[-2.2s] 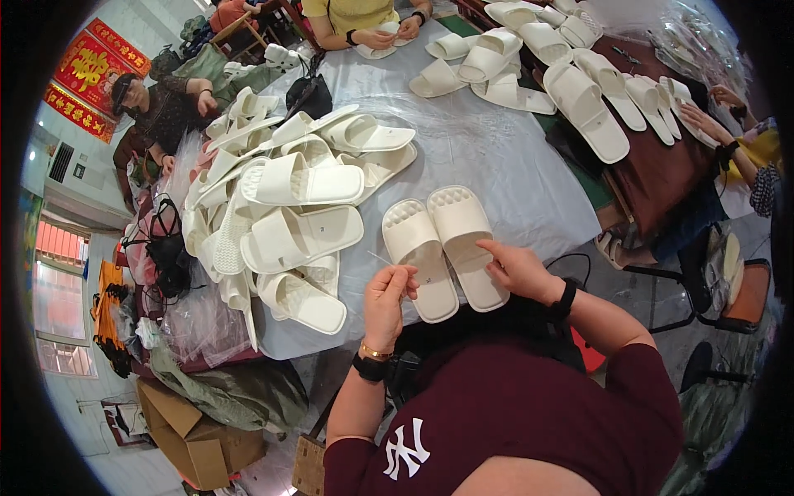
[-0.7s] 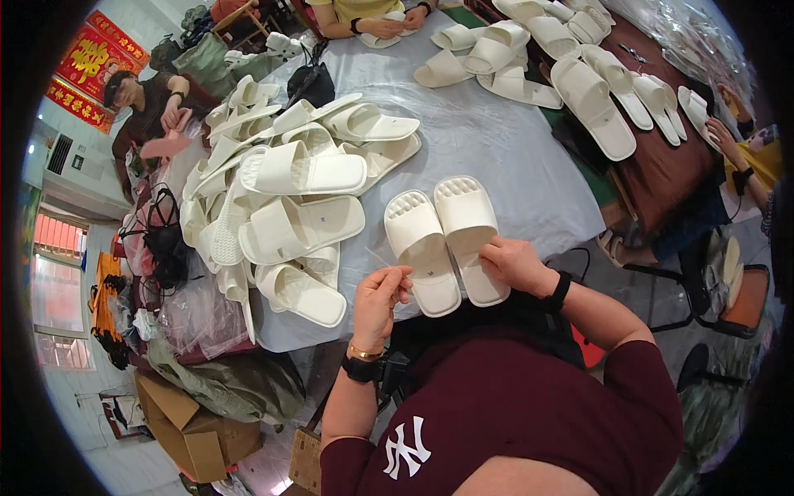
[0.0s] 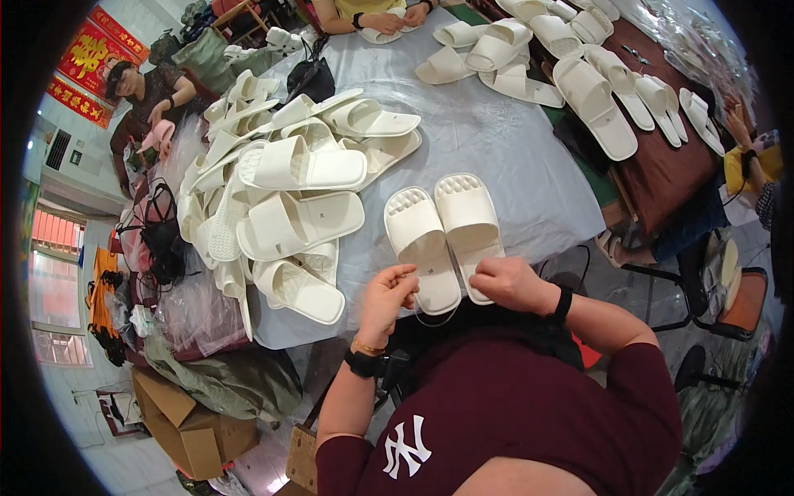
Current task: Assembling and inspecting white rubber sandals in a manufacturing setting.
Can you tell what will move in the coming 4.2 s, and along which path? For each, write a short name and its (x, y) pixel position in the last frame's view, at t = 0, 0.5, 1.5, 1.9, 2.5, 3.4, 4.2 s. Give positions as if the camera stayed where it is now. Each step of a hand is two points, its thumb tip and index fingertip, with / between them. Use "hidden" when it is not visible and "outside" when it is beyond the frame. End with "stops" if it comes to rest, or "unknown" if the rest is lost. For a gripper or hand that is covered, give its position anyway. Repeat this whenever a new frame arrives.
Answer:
thin clear plastic tie: (434, 324) (435, 323) (456, 259) (459, 265) (448, 235) (434, 182) (431, 191)
left hand: (413, 278)/(413, 271) (420, 264)/(413, 266) (440, 280)/(440, 274) (449, 286)/(448, 287) (422, 260)/(421, 248) (403, 189)/(401, 185) (424, 194)/(425, 192)
right hand: (484, 287)/(484, 284) (475, 303)/(470, 299) (483, 248)/(482, 244) (483, 248)/(483, 243) (488, 244)/(478, 234) (467, 169)/(463, 160) (442, 187)/(440, 186)

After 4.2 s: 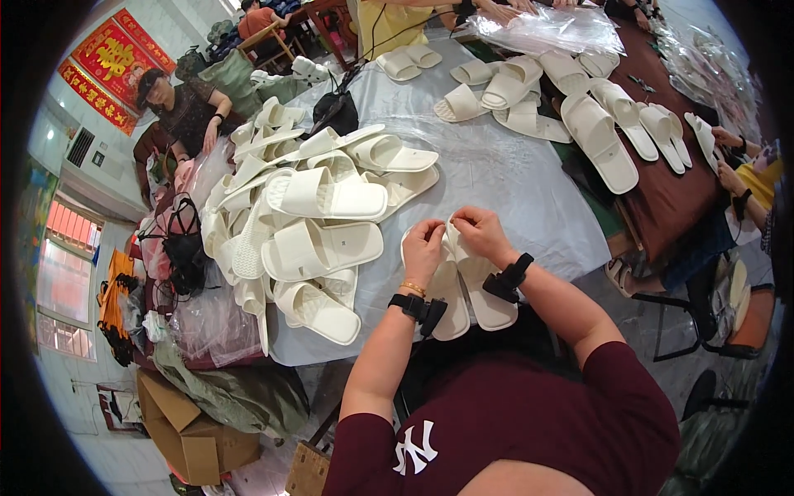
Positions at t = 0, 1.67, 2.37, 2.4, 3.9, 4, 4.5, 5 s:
white rubber sandal: (440, 283) (440, 283) (440, 283) (440, 283) (246, 169) (264, 172) (252, 189) (252, 189)
white rubber sandal: (484, 275) (484, 275) (484, 275) (484, 275) (270, 152) (293, 165) stops
white rubber sandal: (599, 143) (599, 143) (599, 143) (599, 143) (599, 143) (599, 143) (590, 143) (537, 195)
left hand: (440, 226)/(441, 225) (444, 235)/(441, 217) (456, 233)/(454, 229) (457, 233)/(453, 230) (233, 152)/(218, 133) (264, 173)/(248, 152) (371, 271)/(366, 255) (418, 269)/(413, 252)
right hand: (457, 220)/(455, 219) (453, 233)/(455, 232) (460, 227)/(462, 225) (460, 227)/(461, 226) (503, 208)/(499, 207) (528, 197)/(526, 192) (605, 175)/(615, 174) (572, 240)/(566, 235)

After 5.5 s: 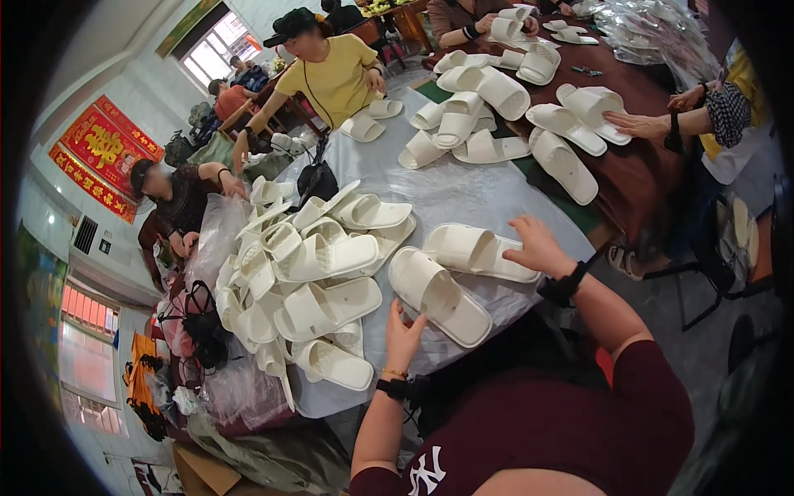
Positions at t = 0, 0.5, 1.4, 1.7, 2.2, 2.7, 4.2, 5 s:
white rubber sandal: (439, 296) (426, 305) stops
white rubber sandal: (481, 252) (467, 274) stops
thin clear plastic tie: hidden hidden hidden (487, 237) (472, 231) (446, 269) (463, 338) (433, 278)
left hand: (424, 317)/(396, 299) (412, 309)/(394, 289) (472, 268)/(465, 245) (470, 253)/(464, 235) (472, 241)/(470, 239) (446, 273)/(447, 270) (394, 291)/(390, 286) (424, 257)/(424, 260)
right hand: (507, 254)/(511, 229) (490, 243)/(488, 232) (488, 214)/(489, 209) (491, 230)/(495, 230) (473, 221)/(460, 213) (468, 227)/(450, 217) (460, 326)/(464, 334) (435, 296)/(432, 300)

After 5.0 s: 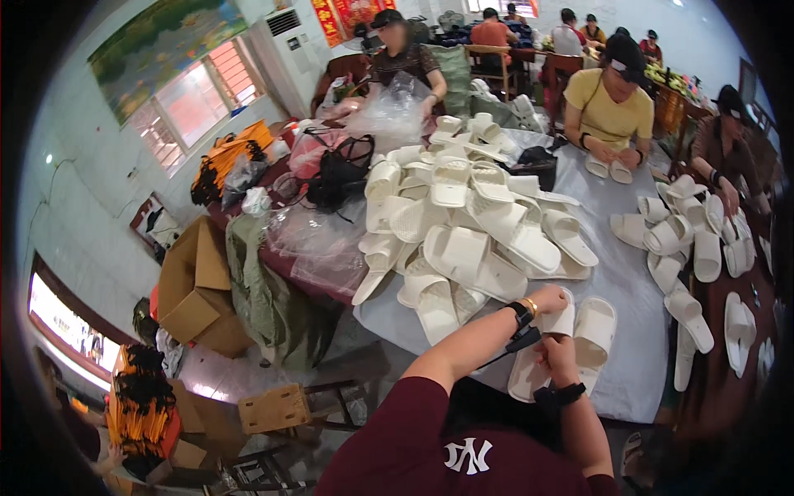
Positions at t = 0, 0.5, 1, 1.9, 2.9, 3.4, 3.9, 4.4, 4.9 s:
thin clear plastic tie: (555, 325) (553, 323) (562, 338) (567, 352) (570, 352) (575, 352) (581, 347) stops
left hand: (564, 304)/(559, 305) (554, 304)/(553, 304) (555, 299)/(553, 300) (585, 335)/(587, 331) (585, 342)/(585, 340) (591, 347)/(590, 346) (591, 336)/(590, 336) stops
right hand: (546, 339)/(540, 340) (544, 353)/(540, 347) (581, 371)/(576, 368) (545, 363)/(544, 378) (554, 361)/(549, 371) (557, 361)/(557, 368) (573, 358)/(568, 364) (573, 352)/(570, 350) (572, 348)/(570, 345)

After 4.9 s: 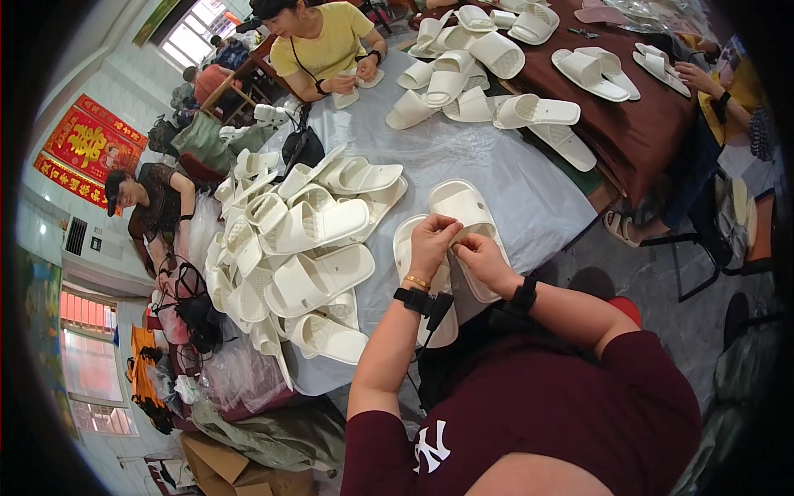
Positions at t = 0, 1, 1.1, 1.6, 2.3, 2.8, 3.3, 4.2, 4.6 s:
white rubber sandal: (469, 237) (485, 238) (484, 236) (482, 232) (468, 247) stops
thin clear plastic tie: (455, 238) (464, 222) (464, 222) (458, 221) (426, 215) (428, 216) (430, 217) (435, 218) (438, 216)
left hand: (458, 226)/(455, 223) (460, 201)/(458, 202) (461, 202)/(460, 204) (449, 196)/(448, 198) (425, 213)/(428, 210) (424, 219)/(425, 212) (425, 219)/(424, 213) (431, 218)/(434, 216) (434, 215)/(436, 214)
right hand: (456, 248)/(454, 246) (475, 234)/(476, 231) (474, 237)/(474, 232) (481, 237)/(476, 237) (437, 212)/(435, 209) (435, 214)/(434, 210) (435, 216)/(436, 213) (441, 216)/(442, 216) (441, 213)/(439, 214)

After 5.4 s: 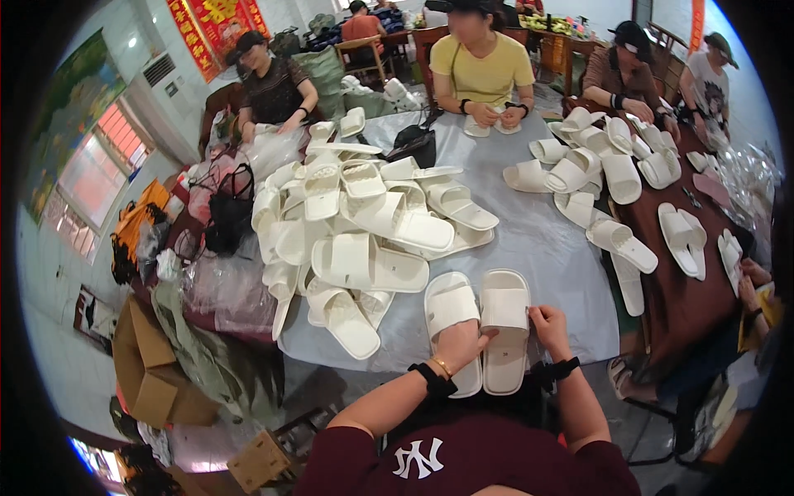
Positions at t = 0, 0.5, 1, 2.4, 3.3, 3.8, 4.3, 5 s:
white rubber sandal: (453, 332) (422, 271) (299, 196) (317, 182) stops
white rubber sandal: (505, 330) (476, 292) (333, 191) (346, 187) stops
white rubber sandal: (622, 244) (622, 244) (622, 244) (618, 258) (504, 301) (472, 337) (466, 325) (467, 325)
white rubber sandal: (629, 283) (629, 283) (629, 283) (589, 281) (536, 278) (517, 308) (504, 317) (504, 317)
left hand: (494, 331)/(475, 334) (447, 284)/(437, 285) (349, 181)/(327, 177) (467, 338)/(467, 326) (503, 315)/(480, 282) (459, 318)/(473, 290) (460, 314)/(454, 283) (464, 314)/(454, 285)
right hand: (533, 307)/(532, 318) (554, 296)/(544, 307) (555, 298)/(546, 307) (642, 282)/(645, 271) (547, 317)/(557, 296) (530, 346)/(539, 320) (534, 286)/(532, 278) (538, 260)/(539, 259)

